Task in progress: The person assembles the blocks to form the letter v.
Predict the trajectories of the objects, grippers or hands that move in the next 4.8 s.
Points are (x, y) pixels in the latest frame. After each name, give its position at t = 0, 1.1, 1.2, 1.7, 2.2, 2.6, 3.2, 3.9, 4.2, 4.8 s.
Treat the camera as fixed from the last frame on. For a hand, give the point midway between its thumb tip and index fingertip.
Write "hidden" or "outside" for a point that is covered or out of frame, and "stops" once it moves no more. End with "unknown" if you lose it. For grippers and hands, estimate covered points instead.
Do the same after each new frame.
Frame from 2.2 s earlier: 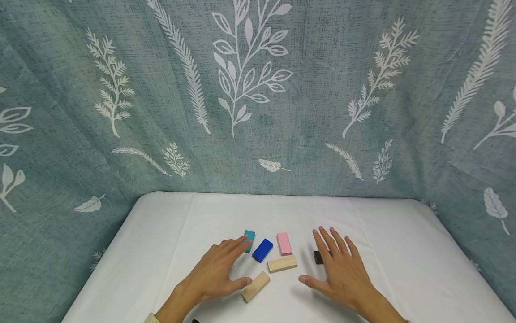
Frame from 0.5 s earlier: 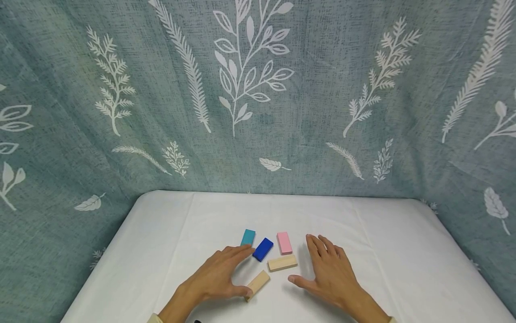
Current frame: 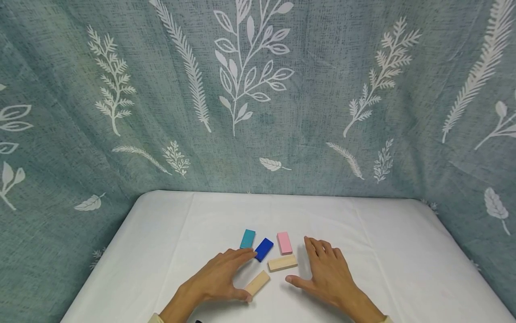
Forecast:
left hand: (262, 270) (263, 274) (263, 274) (262, 276) (261, 278) (262, 279) (263, 281) stops
right hand: (300, 253) (296, 253) (296, 253) (294, 255) (294, 257) (292, 257) stops

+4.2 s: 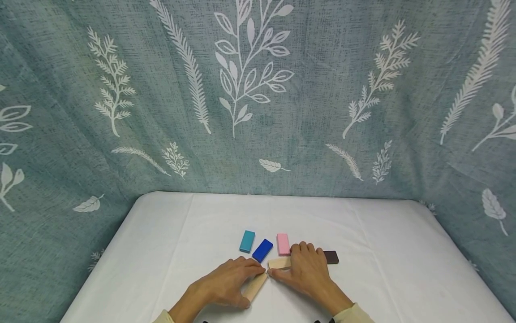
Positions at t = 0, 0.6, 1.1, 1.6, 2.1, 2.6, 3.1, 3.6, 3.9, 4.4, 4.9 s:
light wooden block: (255, 287) (255, 288) (256, 287) (256, 287) (257, 286) (260, 285) (266, 287) (268, 292) (269, 295) (271, 298) (272, 301)
light wooden block: (281, 263) (281, 264) (284, 265) (285, 265) (290, 266) (299, 271) (304, 282) (301, 293) (298, 298) (297, 301) (295, 303)
left hand: (265, 282) (265, 283) (265, 283) (265, 283) (267, 281) (271, 279) (275, 281) (276, 286) (277, 290) (278, 293) (280, 296)
right hand: (287, 259) (288, 260) (290, 264) (292, 262) (294, 262) (304, 265) (308, 278) (306, 290) (303, 294) (301, 297) (299, 300)

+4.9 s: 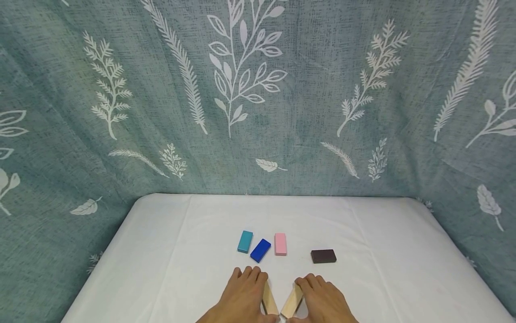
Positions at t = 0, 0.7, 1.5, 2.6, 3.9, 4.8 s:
light wooden block: (269, 300) (272, 301) (270, 298) (272, 302) (270, 292) (264, 287)
right hand: (296, 298) (295, 298) (295, 300) (295, 301) (295, 298) (313, 264)

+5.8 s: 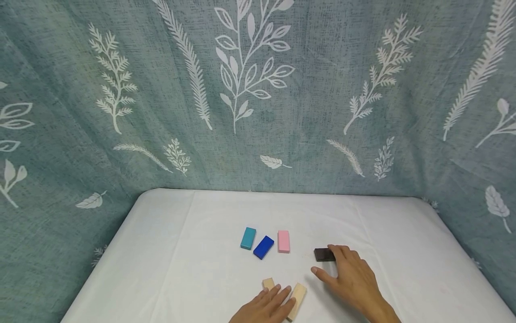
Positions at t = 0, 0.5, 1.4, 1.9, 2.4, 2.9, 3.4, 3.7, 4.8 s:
dark brown block: (324, 255) (324, 255) (324, 255) (324, 255) (324, 255) (324, 254) (324, 254) (325, 253) (313, 258)

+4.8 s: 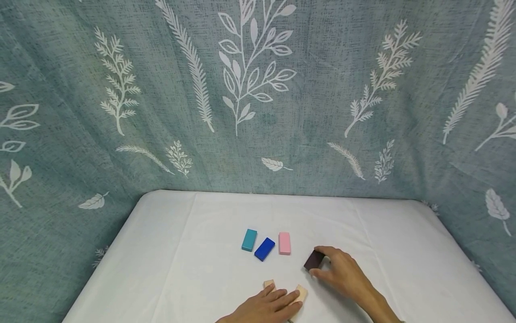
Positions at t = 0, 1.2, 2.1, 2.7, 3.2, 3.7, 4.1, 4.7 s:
dark brown block: (314, 260) (311, 274) stops
right hand: (318, 257) (312, 272) stops

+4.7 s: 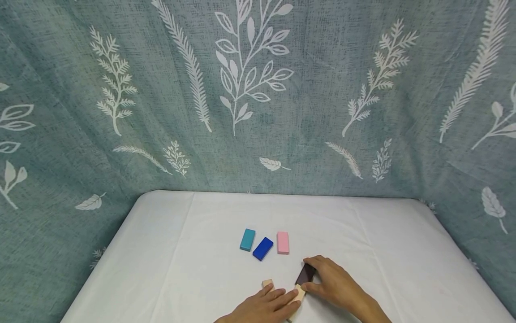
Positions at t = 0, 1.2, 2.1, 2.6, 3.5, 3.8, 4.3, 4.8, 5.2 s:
right hand: (307, 270) (304, 263) (298, 247) (296, 243) (290, 240) stops

